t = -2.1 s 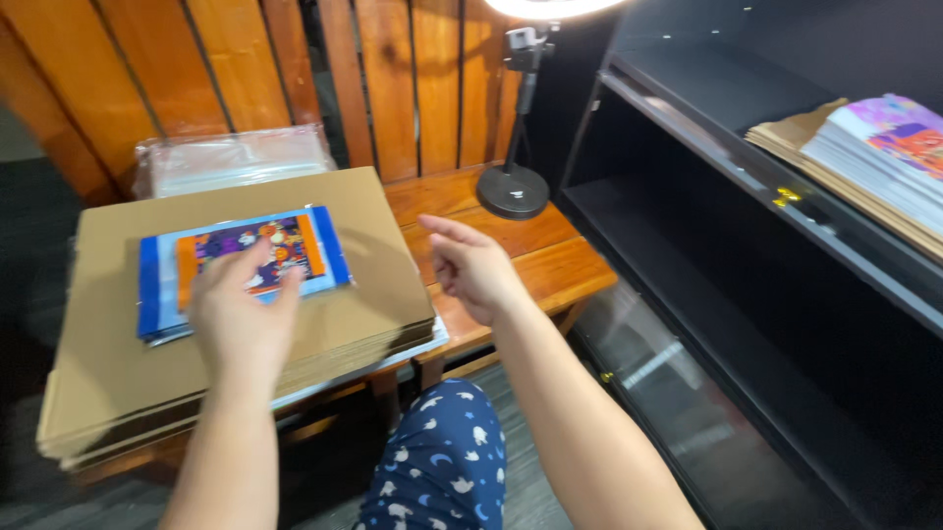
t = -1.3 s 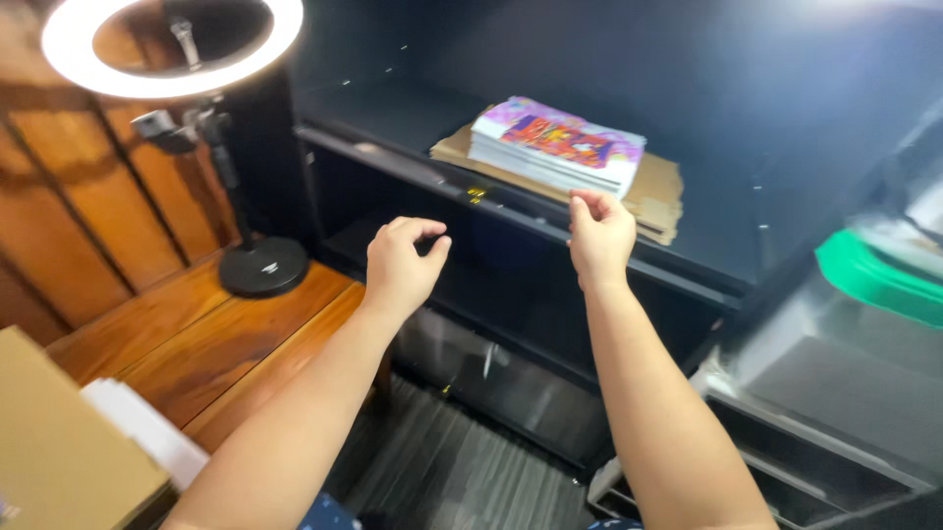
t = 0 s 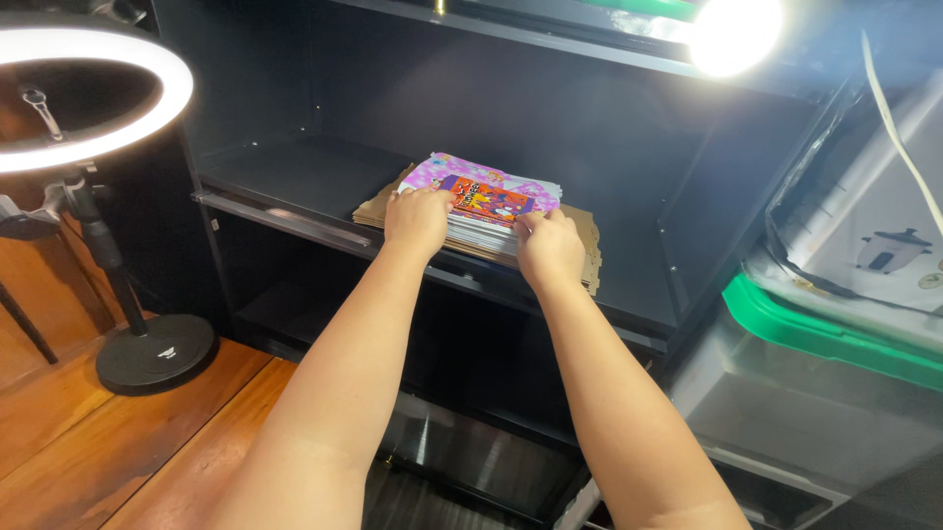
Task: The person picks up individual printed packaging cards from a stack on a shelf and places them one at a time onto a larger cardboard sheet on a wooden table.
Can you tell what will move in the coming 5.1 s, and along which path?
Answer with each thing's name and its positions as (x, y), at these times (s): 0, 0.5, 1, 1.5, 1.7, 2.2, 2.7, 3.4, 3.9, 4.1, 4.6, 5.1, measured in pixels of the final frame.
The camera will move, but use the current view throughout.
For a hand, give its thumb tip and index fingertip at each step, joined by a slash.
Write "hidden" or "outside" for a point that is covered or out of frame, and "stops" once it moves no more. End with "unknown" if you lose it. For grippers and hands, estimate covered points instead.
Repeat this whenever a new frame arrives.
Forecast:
orange Halloween ghost-house packet with purple ends: (486, 199) (483, 199) (488, 194) (484, 206) (483, 208) (478, 212) (430, 226) (46, 369) outside outside outside outside
left hand: (462, 196)/(466, 202) (465, 194)/(462, 199) (456, 198)/(458, 195) (443, 212)/(430, 204) (431, 213)/(429, 209) (426, 218)/(426, 208) (373, 247)/(371, 231) outside outside outside outside unknown
right hand: (512, 226)/(516, 222) (517, 218)/(522, 222) (528, 212)/(528, 215) (528, 228)/(539, 229) (540, 227)/(535, 228) (533, 235)/(530, 231) (493, 260)/(493, 251) (186, 409)/(176, 370) outside outside outside outside

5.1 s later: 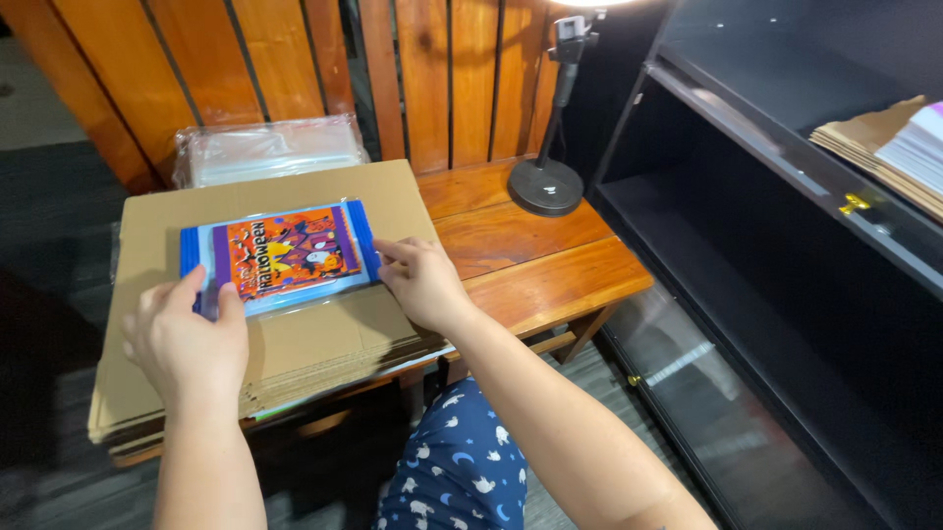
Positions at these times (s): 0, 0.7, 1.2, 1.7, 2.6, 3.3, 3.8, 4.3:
left hand: (227, 297)/(202, 277) (660, 249)/(668, 236) outside outside outside outside outside outside
right hand: (383, 272)/(370, 248) (797, 248)/(802, 228) outside outside outside outside outside outside

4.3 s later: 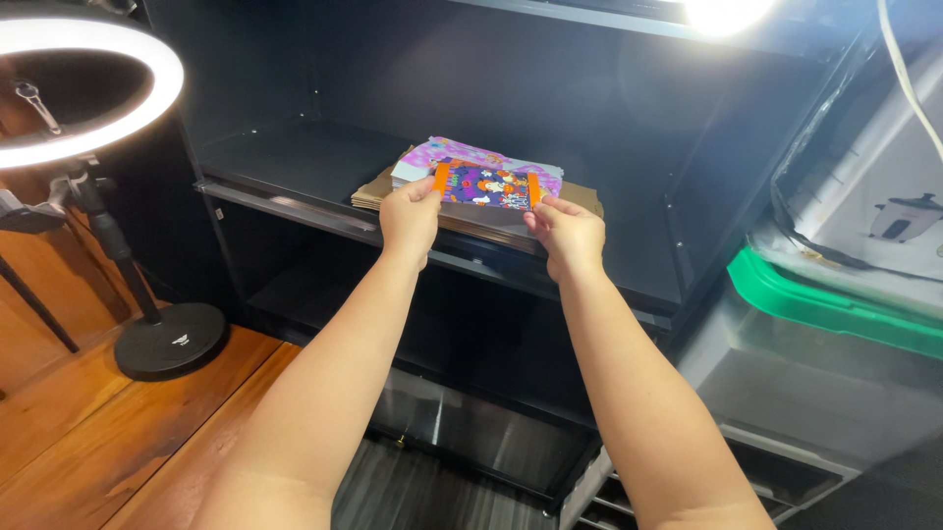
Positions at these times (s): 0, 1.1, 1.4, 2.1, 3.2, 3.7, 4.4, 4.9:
purple Halloween ghost packet with orange ends: (488, 187) (453, 198) (363, 228) outside outside outside hidden hidden
left hand: (443, 196)/(438, 181) (398, 209)/(397, 190) (306, 253)/(301, 230) outside outside outside (419, 331)/(418, 326) (447, 204)/(442, 185)
right hand: (536, 206)/(546, 201) (520, 226)/(519, 216) (447, 246)/(445, 234) (16, 493)/(8, 458) outside outside (475, 288)/(470, 275) (548, 197)/(549, 190)

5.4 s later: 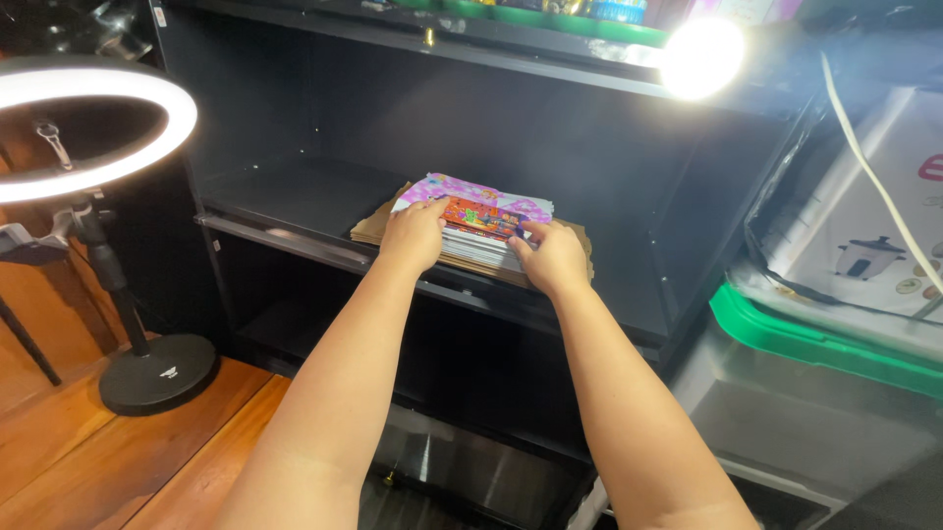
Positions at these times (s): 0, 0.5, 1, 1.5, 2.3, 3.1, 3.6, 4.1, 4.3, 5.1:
orange Halloween castle packet with green lettering: (480, 218) (482, 217) (479, 217) (479, 214) (474, 231) (414, 259) (183, 350) outside outside outside
left hand: (456, 215)/(464, 194) (445, 217)/(453, 219) (433, 217)/(449, 219) (434, 220)/(443, 209) (418, 230)/(420, 230) (354, 276)/(356, 262) (75, 450)/(63, 422) outside outside outside
right hand: (508, 241)/(516, 225) (507, 242)/(509, 237) (517, 239)/(517, 238) (525, 231)/(519, 226) (527, 248)/(528, 246) (477, 282)/(481, 273) (263, 354)/(268, 337) outside outside outside

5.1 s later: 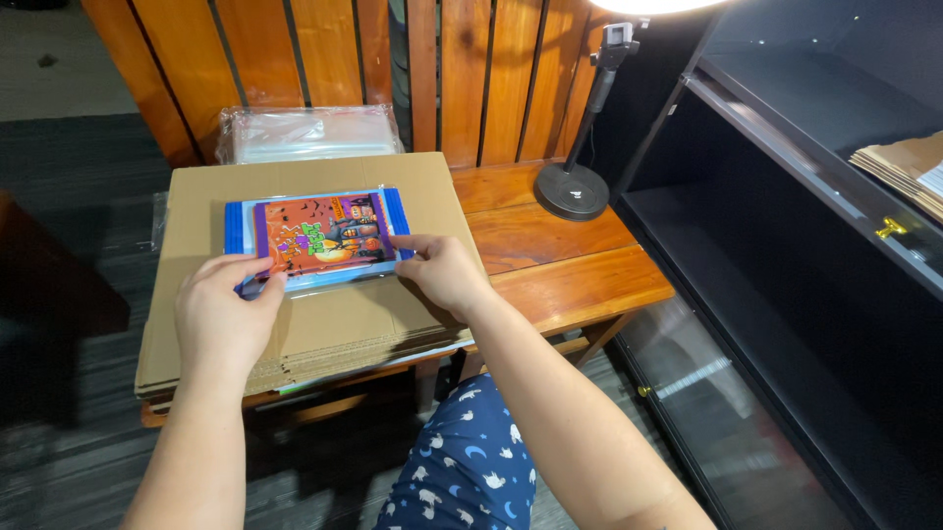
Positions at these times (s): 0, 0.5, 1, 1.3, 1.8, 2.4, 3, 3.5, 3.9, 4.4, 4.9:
orange Halloween castle packet with green lettering: (324, 233) (323, 236) (352, 243) stops
left hand: (282, 286)/(270, 268) (274, 281)/(257, 262) (273, 285)/(254, 266) (273, 268)/(258, 250) (763, 312)/(770, 310) outside outside outside outside outside outside
right hand: (401, 275)/(393, 249) (412, 265)/(408, 244) (409, 267)/(408, 257) (455, 252)/(453, 242) (791, 299)/(792, 285) outside outside outside outside outside outside

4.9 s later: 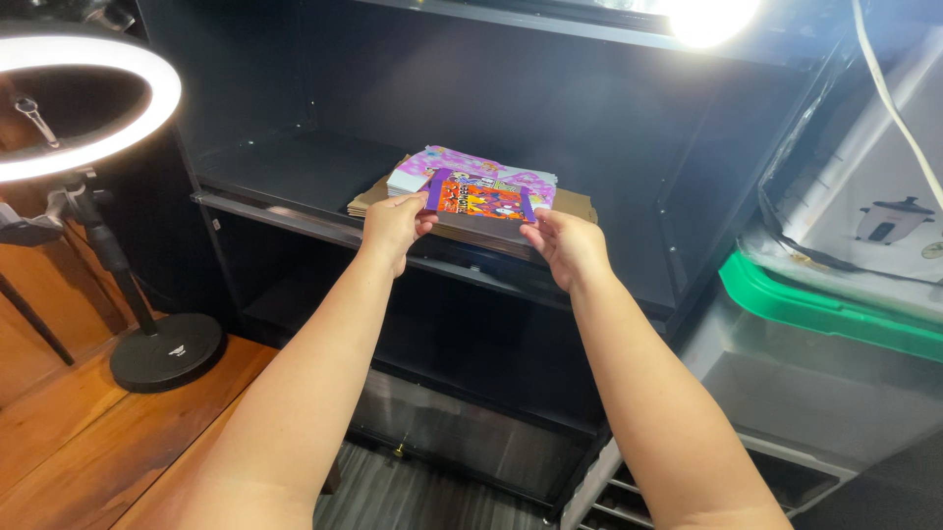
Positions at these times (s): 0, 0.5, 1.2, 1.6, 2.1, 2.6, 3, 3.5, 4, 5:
orange Halloween ghost-house packet with purple ends: (480, 199) (478, 199) (391, 226) (172, 314) outside outside outside outside outside hidden
left hand: (426, 202)/(429, 197) (430, 199)/(431, 193) (331, 236)/(327, 219) (79, 356)/(71, 327) outside outside outside outside outside outside
right hand: (538, 212)/(535, 212) (532, 216)/(534, 213) (457, 245)/(462, 233) (279, 314)/(286, 295) outside outside outside outside (188, 484)/(167, 474) outside

